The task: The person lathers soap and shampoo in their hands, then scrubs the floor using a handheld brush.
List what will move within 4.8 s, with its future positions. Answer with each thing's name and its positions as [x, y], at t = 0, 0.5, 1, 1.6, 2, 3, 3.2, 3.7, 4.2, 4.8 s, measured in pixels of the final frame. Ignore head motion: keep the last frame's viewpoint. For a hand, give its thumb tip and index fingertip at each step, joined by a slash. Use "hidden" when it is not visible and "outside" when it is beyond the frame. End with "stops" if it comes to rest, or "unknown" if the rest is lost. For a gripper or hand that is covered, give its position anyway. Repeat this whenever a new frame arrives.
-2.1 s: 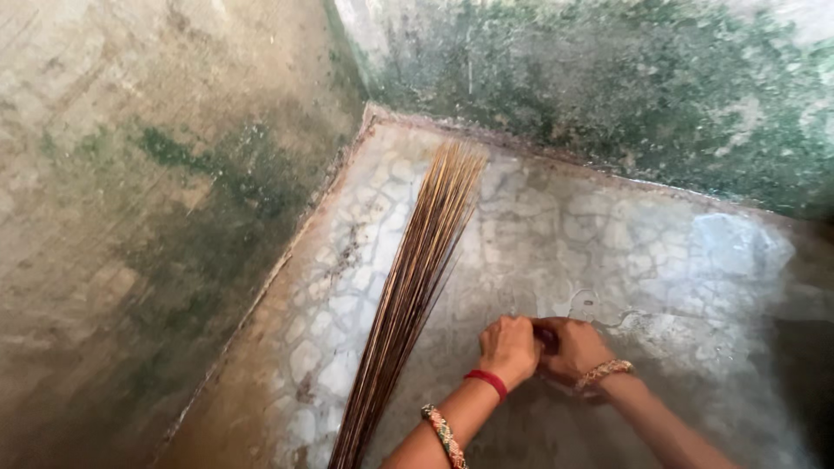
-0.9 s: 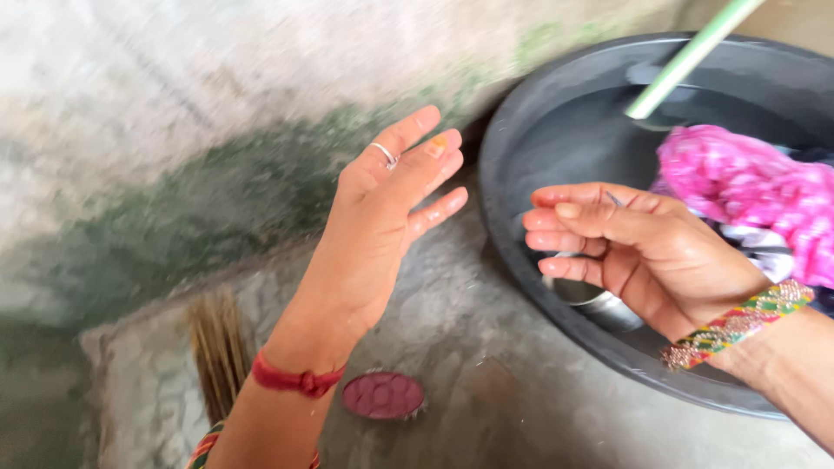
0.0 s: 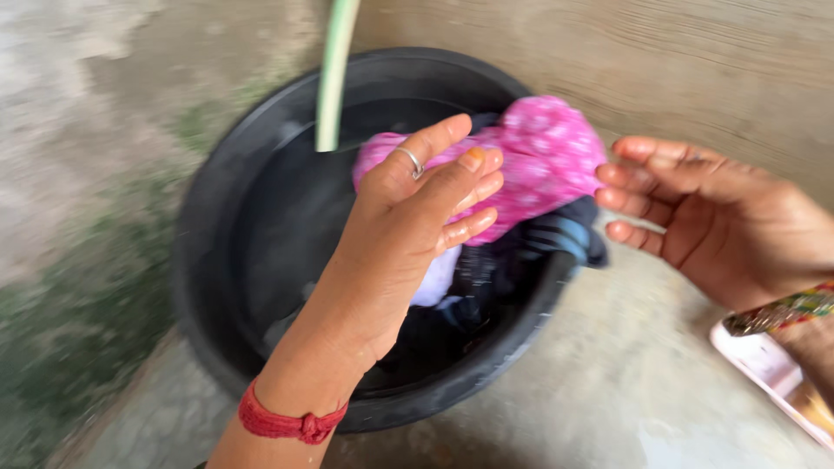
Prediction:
yellow-brown soap bar: [818, 412] [818, 412] [818, 412] [818, 412] outside outside outside [591, 223] [360, 249] [319, 257]
left hand: [469, 161]/[469, 134] [757, 234]/[734, 198] [795, 295]/[745, 261] [822, 320]/[778, 291] outside/[801, 325] [808, 361]/[780, 341] [790, 345]/[757, 323] [569, 165]/[581, 165] [274, 173]/[350, 193] [238, 188]/[308, 208]
right hand: [670, 161]/[630, 155] outside outside outside/[827, 447] outside/[817, 468] outside outside [609, 135]/[569, 167] [367, 166]/[341, 185] [374, 266]/[375, 279]

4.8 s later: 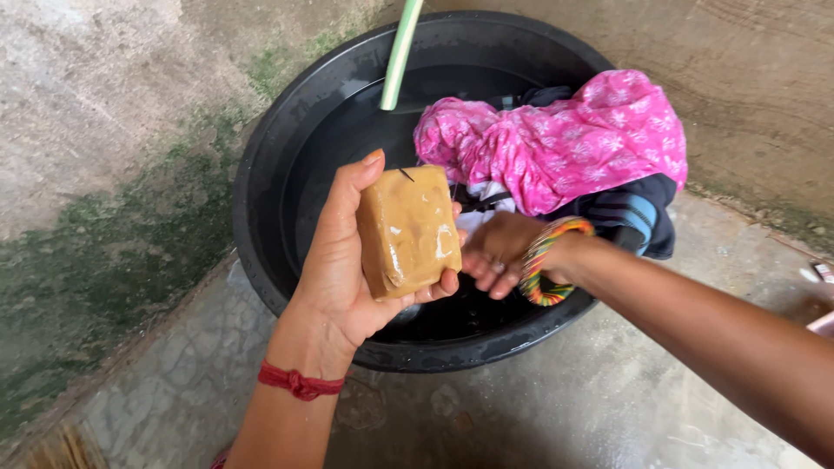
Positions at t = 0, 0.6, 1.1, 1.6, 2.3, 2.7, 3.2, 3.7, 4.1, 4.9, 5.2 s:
yellow-brown soap bar: [409, 231] [197, 295] [104, 363] [152, 403] [131, 420] [143, 415] [138, 417] outside outside outside outside
left hand: [366, 157]/[433, 184] [72, 244]/[208, 235] [60, 350]/[172, 320] [131, 359]/[199, 333] [152, 360]/[192, 345] [82, 409]/[146, 380] [109, 393]/[172, 366] outside/[123, 432] outside outside outside
right hand: [470, 247]/[470, 261] [217, 201]/[201, 234] [23, 430]/[28, 335] [116, 377]/[158, 339] [94, 350]/[137, 346] [86, 380]/[103, 361] [95, 448]/[120, 403] [149, 395]/[161, 403] outside outside outside

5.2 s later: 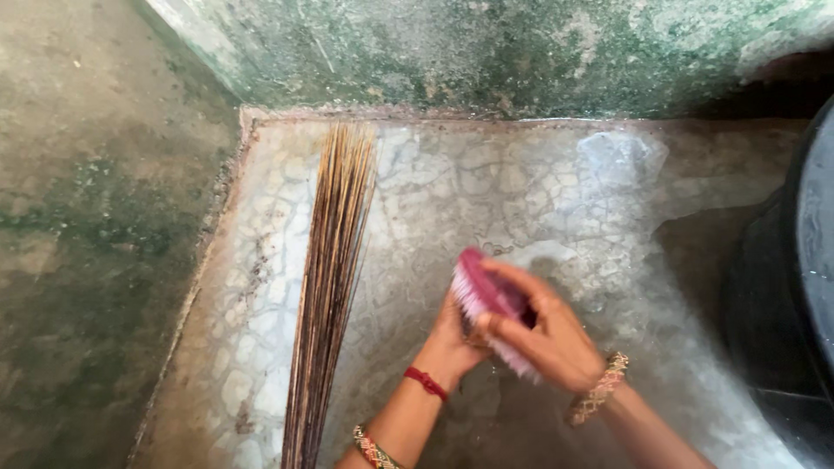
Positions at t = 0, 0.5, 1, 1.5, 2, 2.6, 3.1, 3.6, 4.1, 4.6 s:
maroon oval scrub brush: [496, 307] [560, 264] stops
yellow-brown soap bar: [477, 334] [519, 263] [613, 295] outside hidden hidden hidden hidden outside outside
left hand: [468, 261]/[500, 270] [484, 261]/[524, 268] [558, 225]/[567, 233] outside unknown
right hand: [486, 319]/[489, 264] [509, 264]/[510, 243] [581, 269]/[563, 250] outside unknown

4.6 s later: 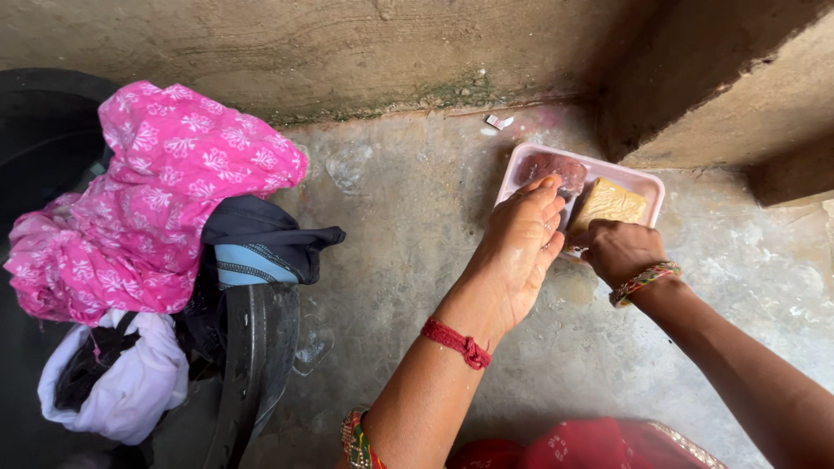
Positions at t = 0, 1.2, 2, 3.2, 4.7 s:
white shampoo sachet: [575, 250] outside outside outside outside
left hand: [550, 181]/[555, 180] outside outside outside outside
right hand: [585, 253]/[585, 241] outside outside outside unknown

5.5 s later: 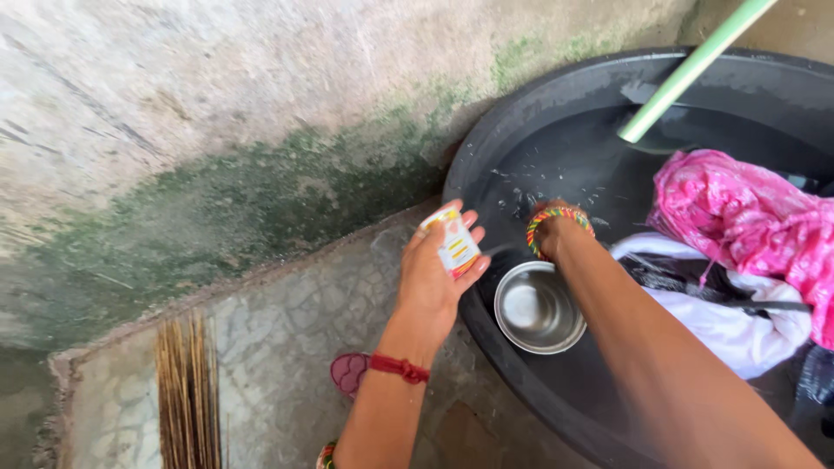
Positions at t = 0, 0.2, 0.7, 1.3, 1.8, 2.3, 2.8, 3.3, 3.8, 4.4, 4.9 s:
white shampoo sachet: [452, 240] [413, 257] [337, 299] hidden hidden hidden [357, 348] [341, 343] [344, 342] [352, 338] [340, 339]
left hand: [439, 221]/[457, 205] [397, 240]/[412, 225] [341, 293]/[362, 283] [316, 322]/[364, 319] [299, 320]/[334, 312] [314, 299]/[347, 305] [348, 325]/[356, 319] [328, 322]/[337, 313] [333, 325]/[335, 318] [336, 322]/[339, 314] [324, 329]/[326, 320]
right hand: [542, 191]/[531, 197] [445, 188]/[448, 199] [336, 266]/[334, 256] [327, 307]/[321, 293] [313, 335]/[306, 316] [334, 301]/[321, 304] [349, 299]/[331, 311] [351, 332]/[355, 325] [345, 330]/[344, 333] [345, 339]/[349, 341] [339, 336]/[348, 343]

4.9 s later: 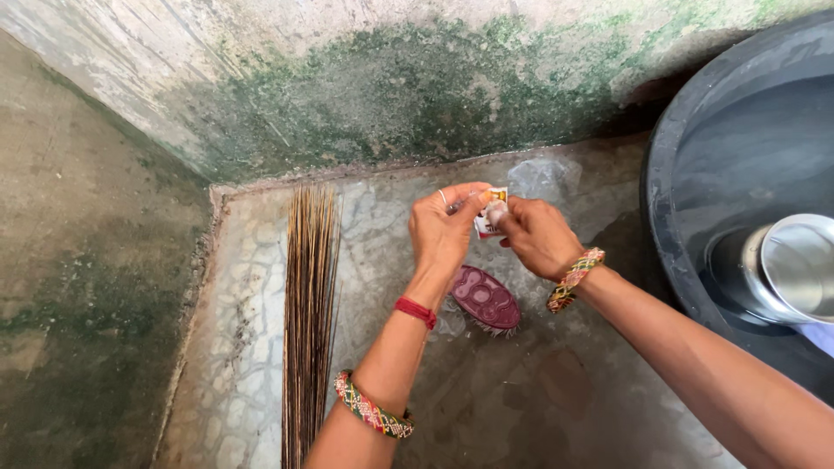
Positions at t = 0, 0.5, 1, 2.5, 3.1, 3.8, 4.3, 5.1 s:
white shampoo sachet: [491, 214] [493, 230] [489, 216] [508, 191] [501, 167] [530, 135] [517, 143] [497, 156]
left hand: [483, 197]/[483, 192] [483, 207]/[482, 203] [477, 210]/[474, 203] [504, 196]/[523, 191] [500, 165]/[515, 172] [516, 133]/[549, 135] [492, 133]/[537, 138] [453, 170]/[479, 179]
right hand: [490, 211]/[492, 224] [499, 205]/[500, 204] [488, 233]/[480, 239] [511, 205]/[511, 218] [506, 192]/[519, 213] [532, 133]/[530, 151] [518, 137]/[526, 160] [492, 149]/[479, 145]

